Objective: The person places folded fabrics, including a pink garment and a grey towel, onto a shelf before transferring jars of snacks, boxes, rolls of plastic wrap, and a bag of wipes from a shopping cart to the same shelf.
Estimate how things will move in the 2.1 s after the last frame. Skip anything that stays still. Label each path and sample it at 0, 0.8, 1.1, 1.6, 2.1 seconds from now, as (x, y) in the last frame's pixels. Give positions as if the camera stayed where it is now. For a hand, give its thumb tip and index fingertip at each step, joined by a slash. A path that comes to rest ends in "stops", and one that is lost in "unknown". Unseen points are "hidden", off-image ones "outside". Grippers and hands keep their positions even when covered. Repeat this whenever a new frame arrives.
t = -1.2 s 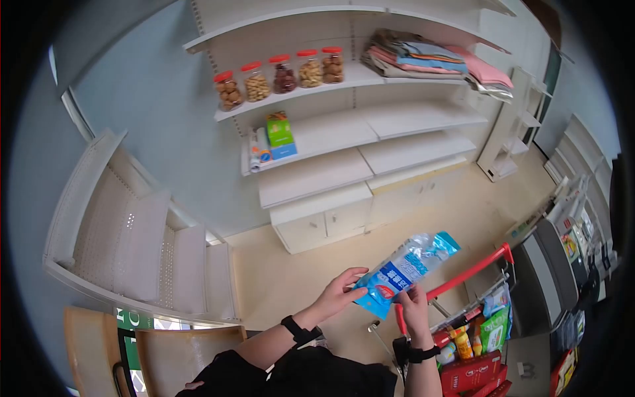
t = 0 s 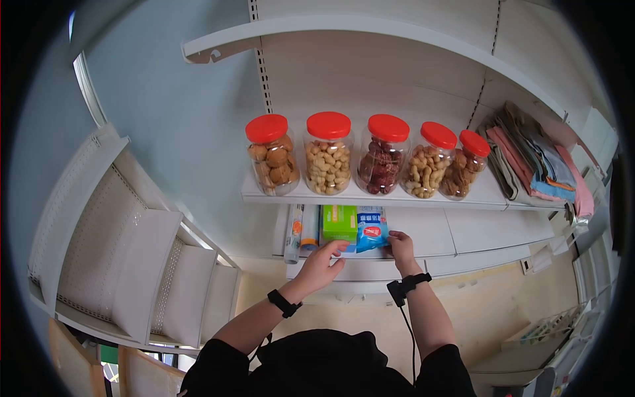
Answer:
blue and clear plastic package: (371, 224) (366, 210) stops
left hand: (344, 262)/(346, 245) (375, 329)/(384, 327) outside outside outside
right hand: (388, 237)/(388, 233) (409, 344)/(417, 340) outside unknown

